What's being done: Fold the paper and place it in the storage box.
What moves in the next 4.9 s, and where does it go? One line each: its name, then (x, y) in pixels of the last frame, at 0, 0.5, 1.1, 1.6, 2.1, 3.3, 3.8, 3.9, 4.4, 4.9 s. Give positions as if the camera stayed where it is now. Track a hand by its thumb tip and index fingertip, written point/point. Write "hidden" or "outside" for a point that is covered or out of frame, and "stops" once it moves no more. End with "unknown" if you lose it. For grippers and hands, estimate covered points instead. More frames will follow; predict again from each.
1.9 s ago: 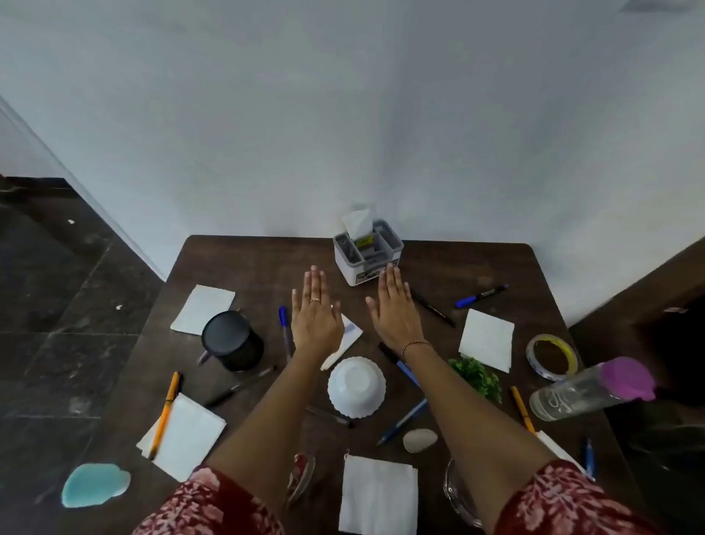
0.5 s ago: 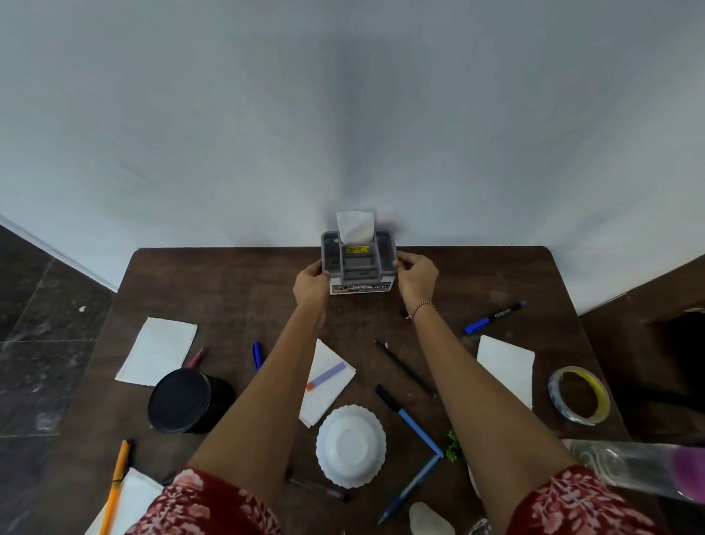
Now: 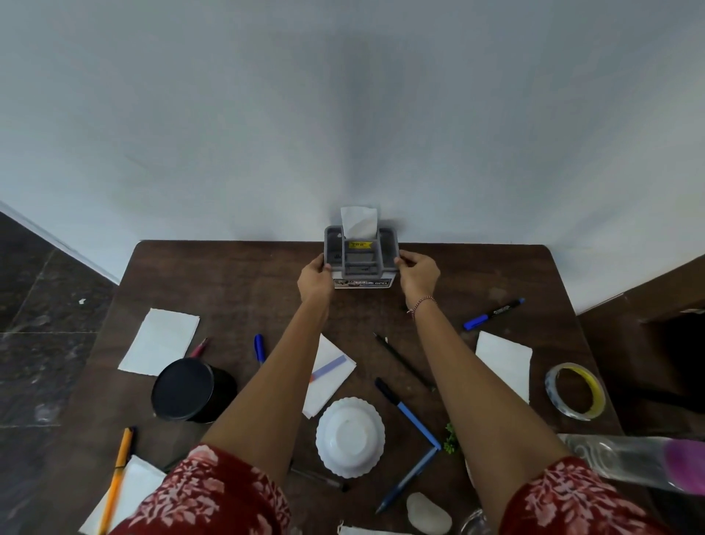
white paper napkin: (327, 373) (327, 373) (327, 373) (321, 377) (320, 349) (336, 339) (350, 352) (348, 351) (346, 333) (367, 282)
left hand: (325, 267)/(322, 255) (336, 274)/(336, 260) (310, 333)/(311, 325) (315, 341)/(312, 337) (311, 331)/(307, 318) (327, 350)/(311, 335) (307, 344)/(319, 342) (313, 339)/(321, 336) (331, 334)/(320, 315) (357, 275)/(354, 265)
right hand: (398, 259)/(401, 253) (404, 266)/(409, 259) (350, 342)/(349, 333) (334, 350)/(336, 334) (335, 335)/(336, 328) (353, 341)/(361, 327) (375, 346)/(360, 339) (378, 346)/(359, 340) (350, 331)/(363, 326) (370, 281)/(373, 260)

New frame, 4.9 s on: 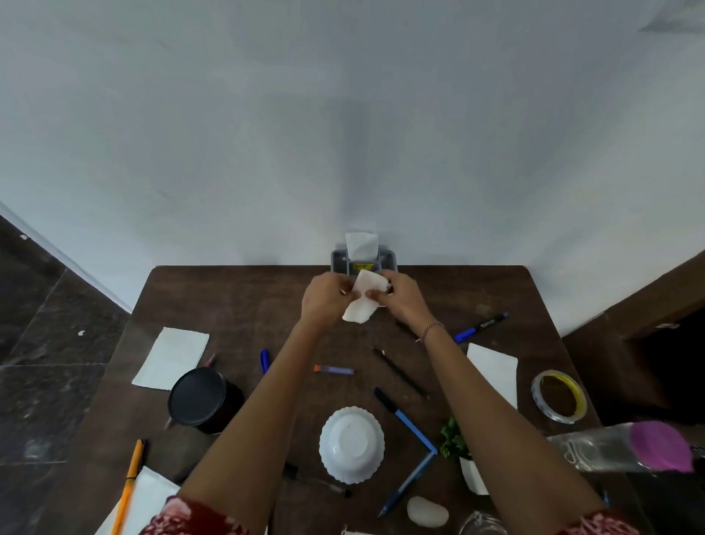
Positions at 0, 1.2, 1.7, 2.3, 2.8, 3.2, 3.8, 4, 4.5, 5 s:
white paper napkin: (365, 296) (364, 268) stops
left hand: (356, 288)/(353, 281) (357, 262)/(351, 259) (356, 264)/(350, 260) (352, 264)/(342, 251) (353, 295)/(345, 280) (353, 341)/(345, 332) (365, 480)/(363, 475) (361, 533)/outside outside outside
right hand: (368, 293)/(370, 276) (371, 269)/(381, 261) (369, 271)/(376, 261) (376, 267)/(386, 253) (373, 293)/(380, 286) (386, 353)/(384, 350) (396, 494)/(392, 488) outside outside outside

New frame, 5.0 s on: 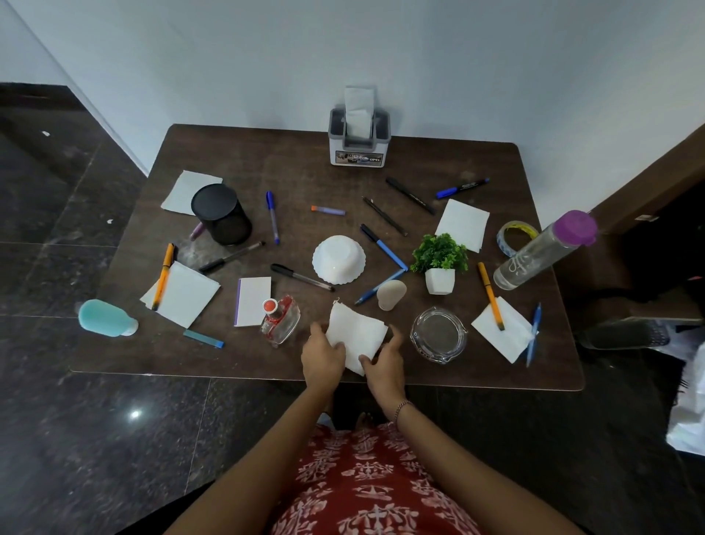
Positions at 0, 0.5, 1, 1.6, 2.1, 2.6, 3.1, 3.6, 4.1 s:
white paper napkin: (356, 335) (349, 291) (346, 239) (336, 188) (338, 168) (353, 137) (347, 110) (342, 116) (337, 115)
left hand: (338, 343)/(325, 328) (335, 285)/(328, 286) (344, 239)/(340, 237) (339, 203)/(346, 202) (337, 163)/(336, 169) (325, 120)/(315, 105) (319, 73)/(330, 94) (329, 87)/(343, 103) (327, 80)/(342, 99)
right hand: (361, 356)/(390, 325) (359, 306)/(363, 300) (362, 238)/(363, 221) (339, 200)/(341, 190) (357, 155)/(371, 169) (352, 125)/(355, 125) (347, 95)/(347, 100) (340, 92)/(332, 101) (341, 98)/(330, 108)

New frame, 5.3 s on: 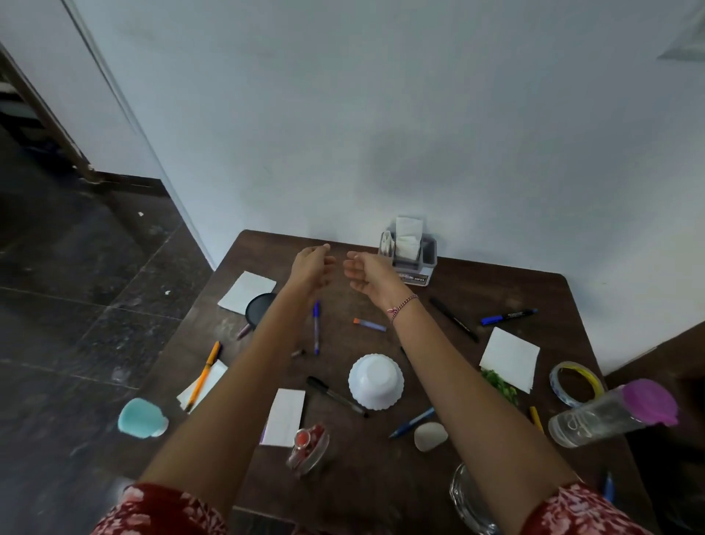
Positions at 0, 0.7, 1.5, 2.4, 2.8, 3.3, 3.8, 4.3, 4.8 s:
white paper napkin: (246, 292) (246, 292) (253, 293) (275, 250) (319, 260) (370, 271) (383, 270) (403, 260) (408, 251)
left hand: (327, 246)/(329, 250) (237, 268)/(236, 266) (242, 292)/(233, 285) (265, 248)/(262, 248) (308, 252)/(304, 249) (348, 257)/(349, 246) (370, 262)/(366, 254) (388, 258)/(383, 244) (400, 250)/(396, 249)
right hand: (355, 261)/(344, 258) (292, 270)/(288, 274) (264, 287)/(274, 277) (275, 250)/(282, 253) (324, 253)/(326, 251) (386, 275)/(377, 265) (415, 254)/(401, 259) (403, 256)/(411, 255) (417, 243)/(413, 238)

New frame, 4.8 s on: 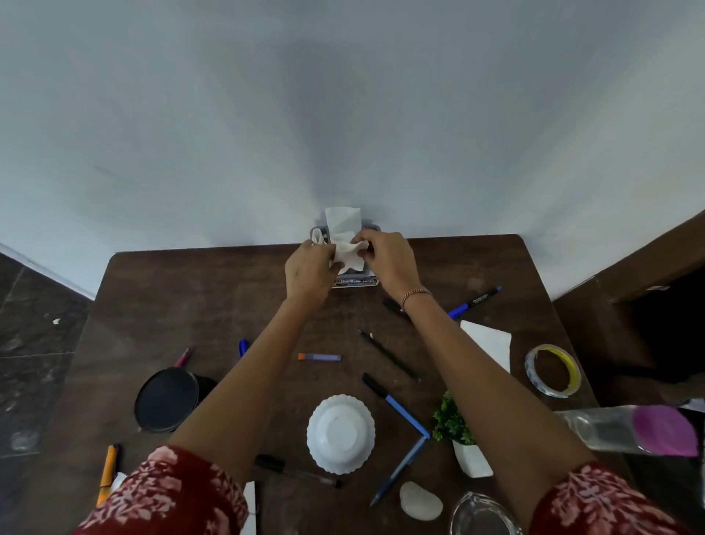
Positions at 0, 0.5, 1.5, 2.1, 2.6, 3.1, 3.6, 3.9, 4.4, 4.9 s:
white paper napkin: (490, 343) (490, 343) (490, 343) (490, 343) (490, 343) (479, 355) (473, 355) (475, 355) (472, 340) (443, 347)
left hand: (339, 259)/(334, 256) (338, 263)/(335, 256) (349, 270)/(342, 255) (409, 299)/(398, 288) (455, 340)/(460, 359) (459, 360)/(445, 347) (471, 355)/(459, 356) (471, 355)/(460, 357) (458, 336)/(458, 340) (429, 355)/(427, 355)
right hand: (359, 248)/(354, 241) (363, 255)/(360, 247) (381, 276)/(375, 249) (453, 301)/(453, 278) (499, 357)/(512, 340) (504, 363)/(513, 343) (495, 365)/(506, 340) (496, 363)/(509, 335) (501, 340)/(512, 327) (469, 354)/(464, 348)

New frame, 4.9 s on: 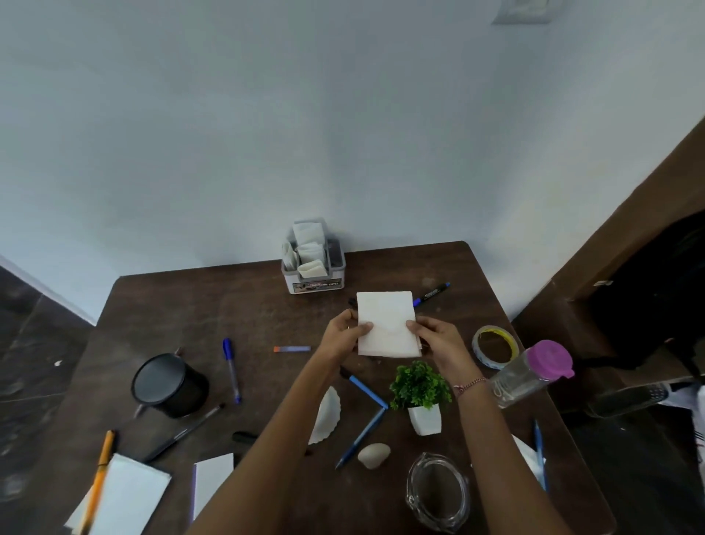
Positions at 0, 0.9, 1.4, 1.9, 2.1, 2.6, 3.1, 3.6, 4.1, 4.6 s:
white paper napkin: (388, 323) (311, 341) (302, 338) (307, 336) (311, 329) (313, 300) (331, 257) (330, 239) (331, 245) (328, 247)
left hand: (371, 326)/(368, 324) (287, 337)/(288, 333) (288, 333)/(278, 312) (291, 331)/(284, 311) (294, 332)/(289, 314) (304, 293)/(300, 285) (318, 260)/(332, 263) (323, 240)/(341, 241) (326, 230)/(346, 239) (315, 224)/(333, 238)
right hand: (406, 323)/(403, 321) (341, 333)/(329, 326) (344, 323)/(329, 315) (311, 328)/(334, 309) (325, 317)/(339, 303) (333, 291)/(343, 282) (351, 251)/(325, 262) (350, 228)/(323, 243) (338, 222)/(328, 244) (339, 223)/(330, 240)

